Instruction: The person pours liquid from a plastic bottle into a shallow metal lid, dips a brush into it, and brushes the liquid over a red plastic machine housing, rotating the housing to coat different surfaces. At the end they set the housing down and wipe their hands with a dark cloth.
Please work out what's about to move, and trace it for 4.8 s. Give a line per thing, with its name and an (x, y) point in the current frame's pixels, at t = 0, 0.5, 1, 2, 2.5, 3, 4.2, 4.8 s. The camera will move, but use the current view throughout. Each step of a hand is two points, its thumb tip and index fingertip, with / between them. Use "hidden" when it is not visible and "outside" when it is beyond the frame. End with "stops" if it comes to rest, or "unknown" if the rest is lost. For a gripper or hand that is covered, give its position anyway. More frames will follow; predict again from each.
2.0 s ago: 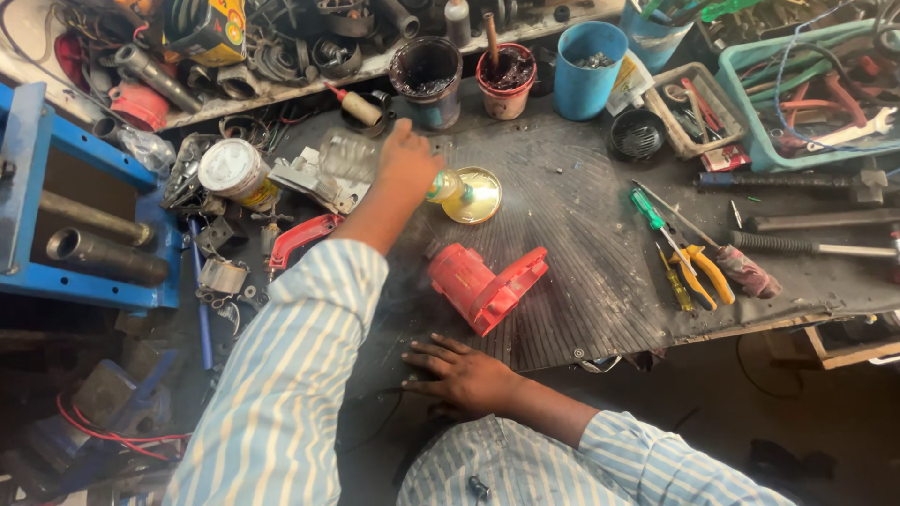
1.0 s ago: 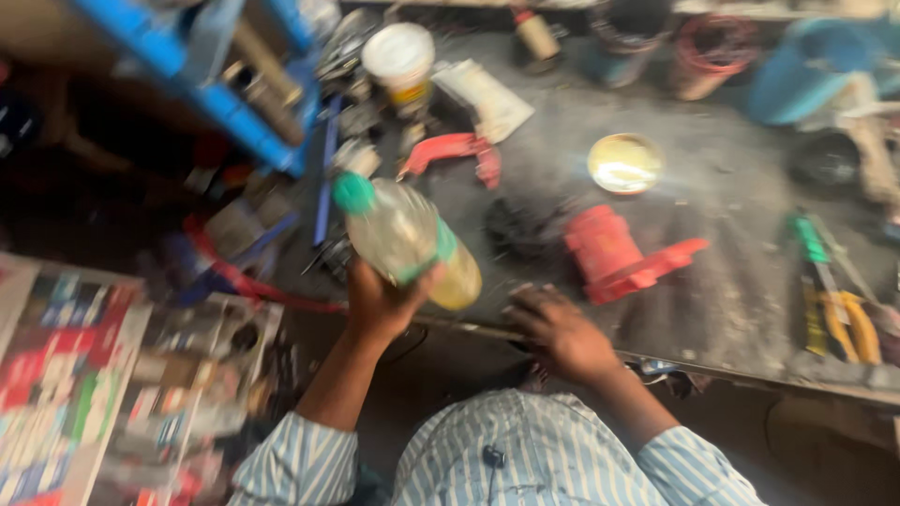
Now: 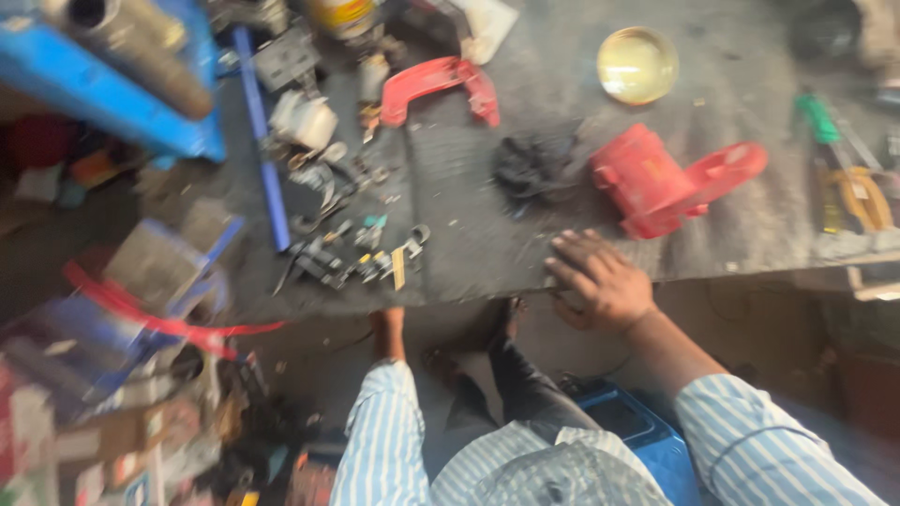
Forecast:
red plastic machine housing: (661, 183) (661, 183) (661, 183) (677, 173) (717, 166) stops
small blue-grey brush: (568, 155) (568, 155) (568, 155) (517, 166) (591, 94) (597, 102) (593, 112) (593, 83)
crumpled dark cloth: (534, 167) (534, 167) (534, 167) (550, 92) (592, 67) stops
left hand: (407, 260)/(367, 240) (457, 365)/(443, 359) (469, 366)/(466, 355) (518, 166)/(511, 150) (544, 131)/(573, 90) (550, 131)/(580, 95) (550, 133)/(569, 111) (550, 118)/(574, 79)
right hand: (557, 296)/(550, 260) (549, 301)/(546, 262) (545, 293)/(540, 254) (658, 228)/(686, 169) (661, 233)/(717, 178) (660, 232)/(715, 171) stops

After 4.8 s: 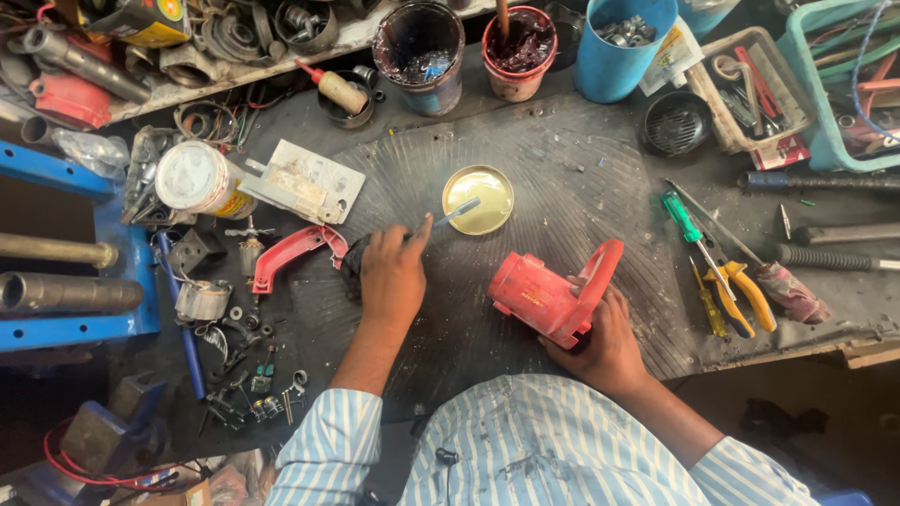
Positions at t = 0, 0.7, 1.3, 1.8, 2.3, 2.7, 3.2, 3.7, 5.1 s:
shallow gold metal lid: (478, 200) (476, 181) (458, 146) stops
red plastic machine housing: (553, 298) (553, 298) (554, 299) (554, 297) (538, 278) (531, 285) (529, 290) (512, 303) (530, 282)
small blue-grey brush: (453, 215) (476, 208) (461, 170) (441, 162) (467, 293) (482, 296) (486, 304) (457, 293) (509, 305)
left hand: (419, 251)/(432, 217) (461, 220)/(457, 193) (447, 183)/(438, 156) (414, 207)/(418, 175) (447, 336)/(449, 303) (468, 361)/(467, 311) (481, 376)/(469, 312) (487, 370)/(448, 310) (491, 360)/(484, 305)
right hand: (546, 342)/(576, 286) (545, 343)/(575, 286) (544, 343)/(576, 286) (545, 342)/(577, 284) (524, 324)/(577, 261) (522, 334)/(563, 265) (514, 348)/(557, 268) (501, 379)/(532, 306) (518, 347)/(565, 268)

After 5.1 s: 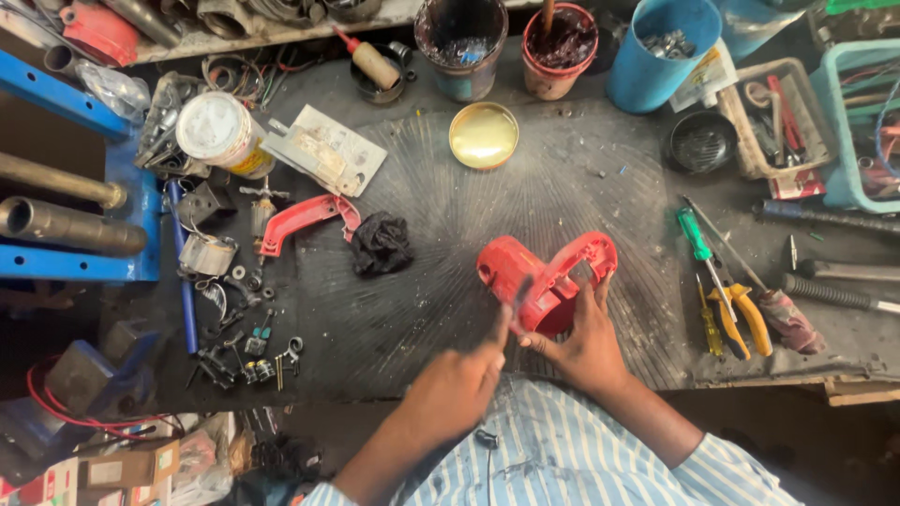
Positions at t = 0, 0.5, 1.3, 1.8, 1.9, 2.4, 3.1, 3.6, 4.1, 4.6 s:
red plastic machine housing: (539, 281) (532, 298) (539, 303) (542, 294) (540, 294) (530, 287) (524, 304) (523, 306) (525, 295) (520, 301)
small blue-grey brush: (516, 301) (498, 300) (487, 306) (485, 294) (481, 300) (485, 286) (459, 303) (476, 285) (464, 283) (487, 301)
left hand: (492, 352)/(491, 298) (471, 348)/(481, 302) (474, 327)/(461, 327) (470, 315)/(458, 317) (468, 321)/(456, 323) (471, 310)/(459, 312) (441, 323)/(423, 327) (451, 292)/(451, 288) (441, 296)/(433, 290) (466, 339)/(482, 312)
right hand: (518, 344)/(574, 272) (518, 361)/(549, 289) (520, 348)/(581, 301) (518, 338)/(593, 288) (517, 338)/(584, 288) (516, 320)/(557, 263) (510, 350)/(541, 296) (507, 352)/(537, 296) (511, 337)/(545, 274) (507, 351)/(566, 264)

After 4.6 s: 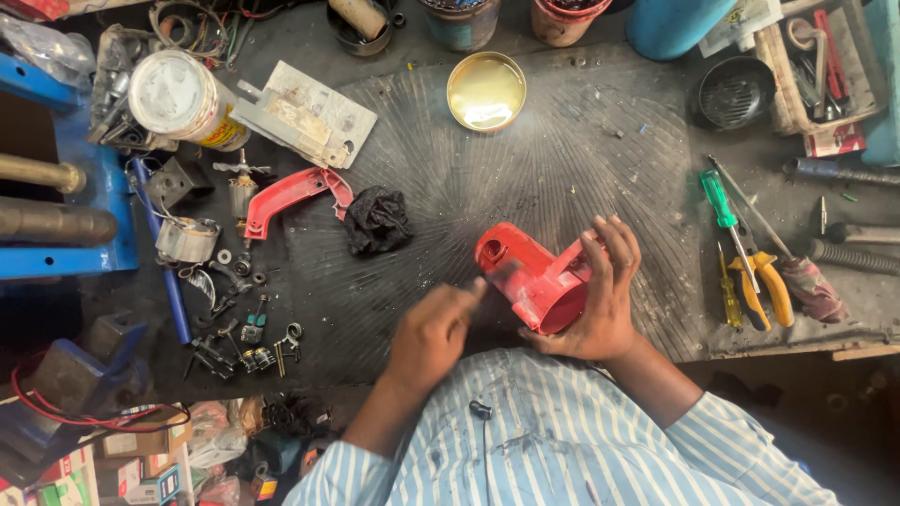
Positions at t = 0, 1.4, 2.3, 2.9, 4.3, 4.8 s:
red plastic machine housing: (532, 277) (532, 278) (532, 288) (529, 288) (516, 284) (513, 285)
small blue-grey brush: (496, 277) (492, 288) (516, 310) (526, 320) stops
left hand: (475, 318)/(491, 290) (468, 305)/(483, 296) (486, 304)/(498, 306) (480, 298)/(493, 300) (483, 357)/(508, 323) (487, 355)/(509, 327)
right hand: (518, 328)/(583, 236) (527, 324)/(577, 235) (530, 332)/(566, 243) (530, 331)/(567, 243) (504, 339)/(549, 274) (502, 339)/(545, 276)

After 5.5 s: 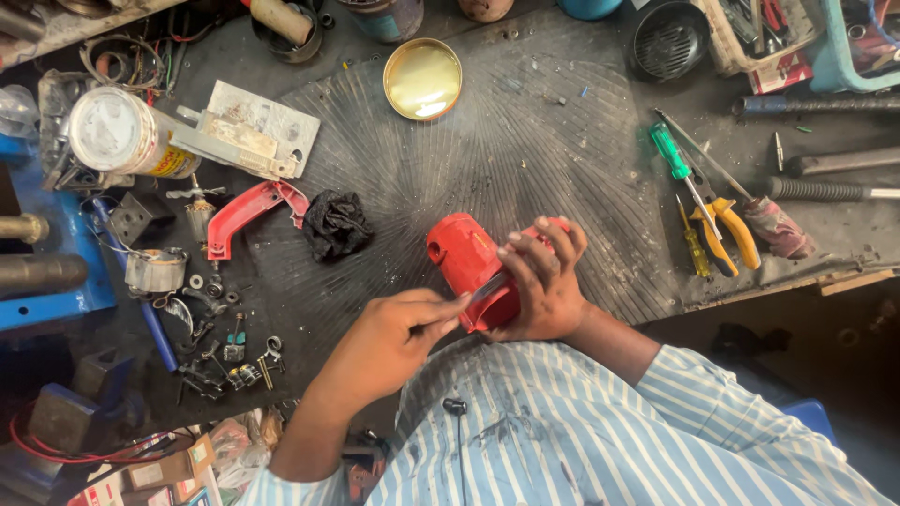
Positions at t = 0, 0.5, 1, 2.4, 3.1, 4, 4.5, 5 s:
red plastic machine housing: (475, 267) (475, 268) (472, 273) (464, 291) (474, 290) (492, 285) stops
small blue-grey brush: (481, 292) (469, 305) (447, 288) (425, 265) (428, 270) (440, 287) (469, 302) (447, 279)
left hand: (450, 326)/(463, 300) (445, 335)/(457, 307) (421, 306)/(420, 290) (413, 311)/(424, 286) (406, 298)/(408, 283) (416, 323)/(425, 292) (431, 327)/(438, 307) (428, 321)/(439, 305)
right hand: (476, 324)/(504, 252) (473, 322)/(499, 256) (476, 336)/(497, 266) (477, 343)/(497, 287) (485, 306)/(514, 281) (482, 313)/(558, 249) (480, 329)/(556, 247) (487, 328)/(557, 246)

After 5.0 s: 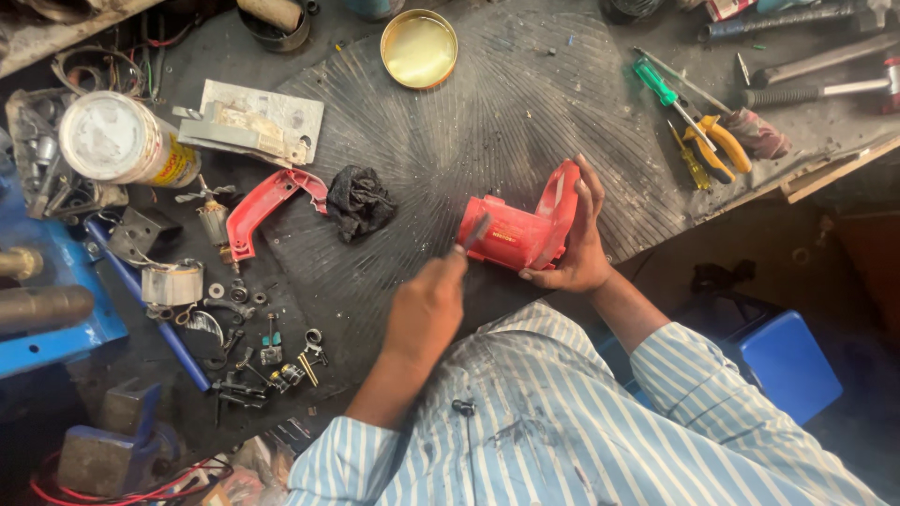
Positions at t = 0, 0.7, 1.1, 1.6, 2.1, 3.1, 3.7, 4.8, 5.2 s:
red plastic machine housing: (520, 231) (521, 229) (521, 230) (521, 230) (520, 230) (518, 228) (519, 229) (516, 226) (509, 187)
small blue-grey brush: (472, 235) (527, 255) (534, 251) (518, 262) (466, 239) (454, 237) (462, 218) (441, 253) (433, 212)
left hand: (461, 280)/(470, 261) (506, 294)/(507, 277) (505, 298)/(511, 270) (488, 298)/(500, 266) (453, 281)/(458, 255) (445, 269)/(441, 251) (452, 257)/(448, 239) (442, 282)/(437, 263) (437, 244)/(430, 229)
right hand: (518, 275)/(579, 173) (524, 274)/(580, 168) (522, 276)/(583, 171) (519, 276)/(582, 171) (519, 273)/(579, 169) (520, 272)/(576, 172) (516, 270)/(574, 168) (520, 259)/(573, 150) (508, 163)/(541, 87)

